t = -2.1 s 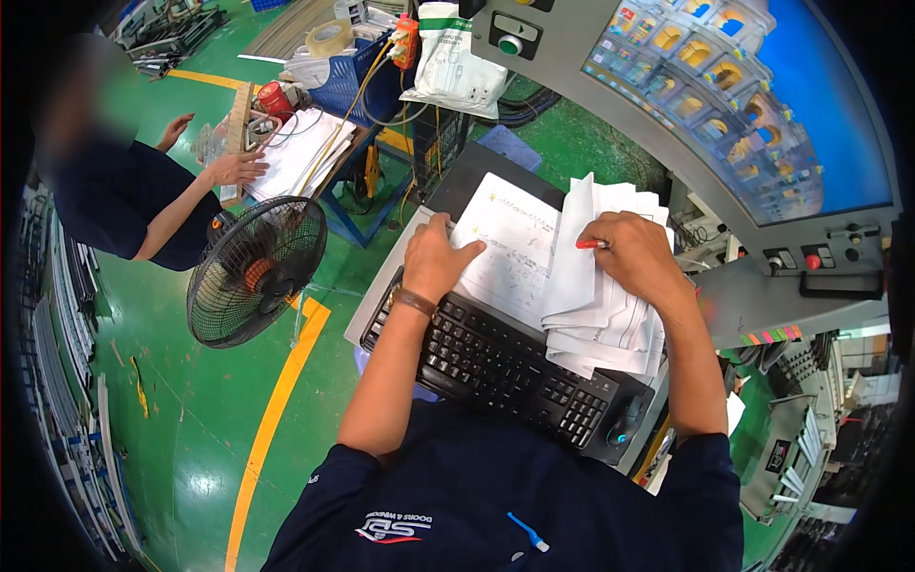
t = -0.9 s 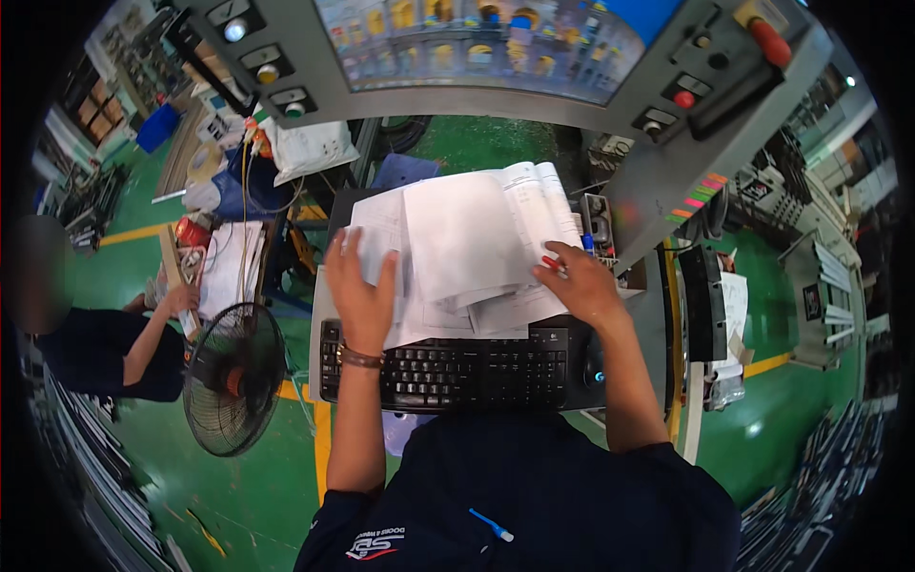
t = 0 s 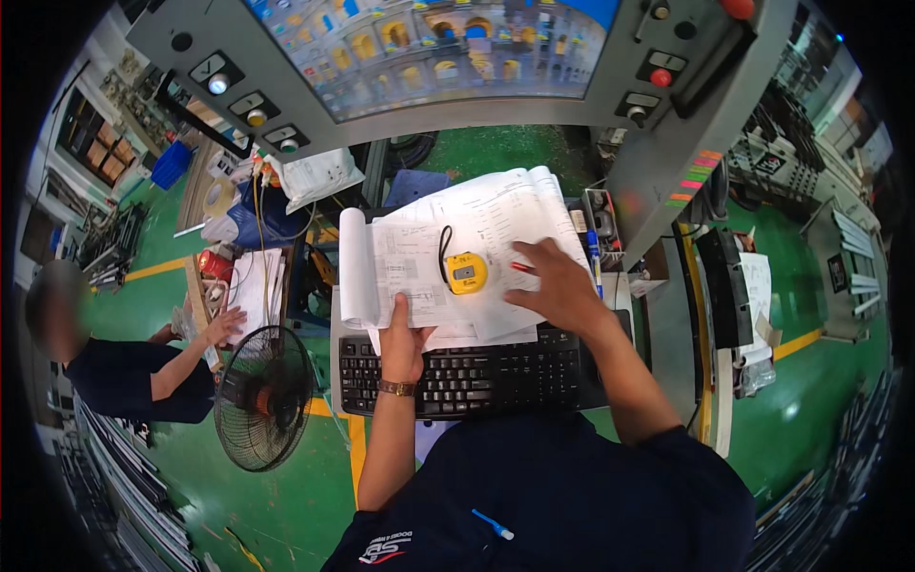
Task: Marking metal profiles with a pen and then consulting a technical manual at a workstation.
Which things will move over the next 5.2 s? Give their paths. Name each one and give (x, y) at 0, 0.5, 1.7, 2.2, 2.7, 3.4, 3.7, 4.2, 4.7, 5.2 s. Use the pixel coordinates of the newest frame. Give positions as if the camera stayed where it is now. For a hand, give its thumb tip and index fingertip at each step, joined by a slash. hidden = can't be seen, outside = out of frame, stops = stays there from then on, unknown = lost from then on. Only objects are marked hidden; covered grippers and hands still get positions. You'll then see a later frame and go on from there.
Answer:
red and silver marker pen: (525, 267) (577, 272) (508, 288) (568, 268) (579, 265) hidden hidden hidden (593, 260) (588, 259)
white paper manual: (457, 260) (460, 262) (446, 261) (456, 259) (463, 256) (509, 240) (505, 247) (482, 261) (481, 255) (473, 260)
yellow tape measure: (465, 272) (465, 272) (465, 272) (465, 272) (465, 272) (470, 274) (472, 274) (474, 275) (485, 257) (485, 257)
left hand: (399, 294)/(404, 285) (410, 294)/(415, 285) (411, 300)/(414, 291) (415, 300)/(421, 290) (426, 292)/(431, 283) (544, 306)/(516, 241) (526, 293)/(506, 251) (457, 274)/(480, 269) (471, 285)/(482, 278) (438, 283)/(398, 273)
right hand: (509, 297)/(517, 247) (557, 286)/(588, 254) (503, 310)/(511, 273) (549, 285)/(577, 269) (556, 288)/(563, 261) (603, 282)/(598, 253) (601, 286)/(599, 256) (568, 282)/(566, 255) stops

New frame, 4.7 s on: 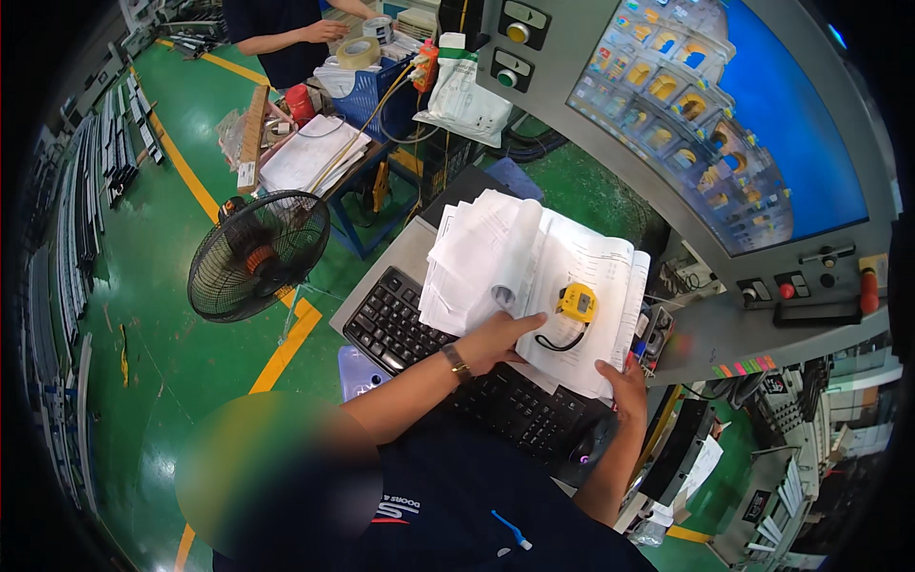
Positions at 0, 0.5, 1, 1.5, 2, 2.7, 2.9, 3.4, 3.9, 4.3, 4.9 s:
left hand: (545, 315)/(548, 312) (514, 290)/(483, 252) (535, 301)/(514, 264) (501, 258)/(471, 214) (554, 289)/(568, 249) (542, 304)/(549, 276) (540, 306)/(546, 275) (548, 316)/(551, 274) (585, 342)/(591, 292) (588, 348)/(594, 298) (561, 311)/(548, 256)

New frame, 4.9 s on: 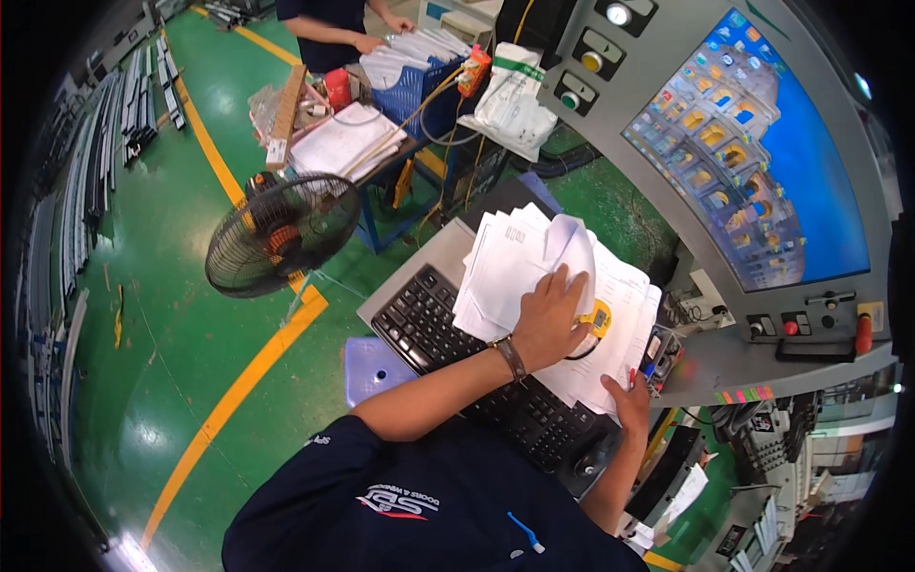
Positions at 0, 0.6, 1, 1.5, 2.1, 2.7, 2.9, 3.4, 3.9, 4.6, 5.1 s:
red and silver marker pen: (632, 378) (634, 378) (636, 378) (634, 373) (661, 392) (480, 432) (387, 461) (324, 474) (343, 526) outside outside
left hand: (585, 328)/(579, 274) (516, 300)/(495, 287) (480, 284)/(479, 250) (487, 250)/(500, 223) (564, 276)/(573, 215) unknown
right hand: (604, 380)/(623, 366) (603, 380)/(623, 366) (603, 379)/(622, 363) (605, 371)/(623, 358) (638, 361)/(626, 370) (477, 382)/(463, 410) (400, 409)/(389, 436) (326, 458)/(322, 473) (394, 495)/(402, 484) outside/(306, 551) outside/(324, 545)

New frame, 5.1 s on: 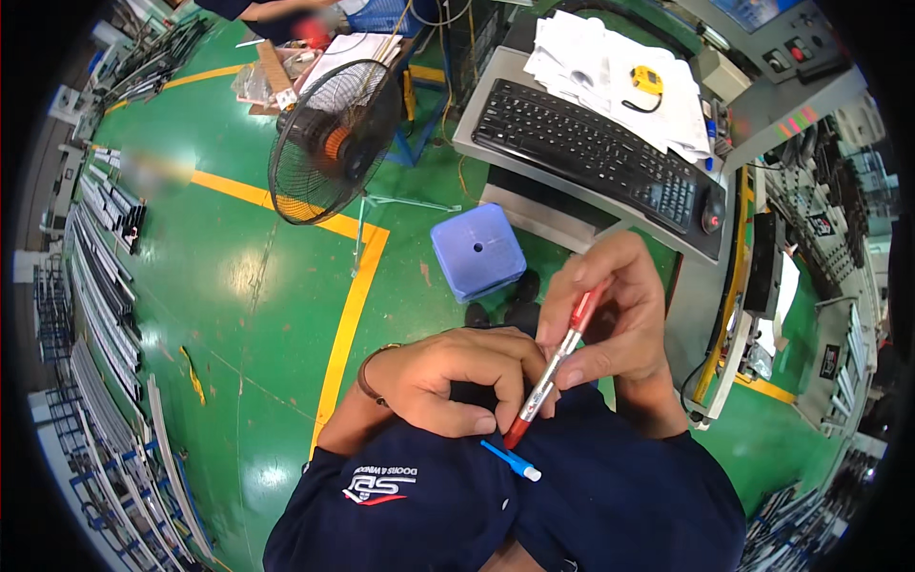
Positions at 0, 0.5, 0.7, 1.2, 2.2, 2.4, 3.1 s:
red and silver marker pen: (553, 366) (548, 389) (567, 395) (525, 420) hidden hidden (486, 534)
left hand: (492, 428)/(498, 428) (492, 409)/(495, 400) (493, 400)/(496, 395) (493, 399)/(496, 391) (505, 393)/(497, 384) (504, 398)/(498, 387) unknown
right hand: (553, 388)/(583, 270) (539, 420)/(559, 338) (562, 407)/(596, 350) (520, 419)/(531, 379) (535, 440)/(518, 422) (538, 440)/(512, 418) (712, 302)/(774, 141)

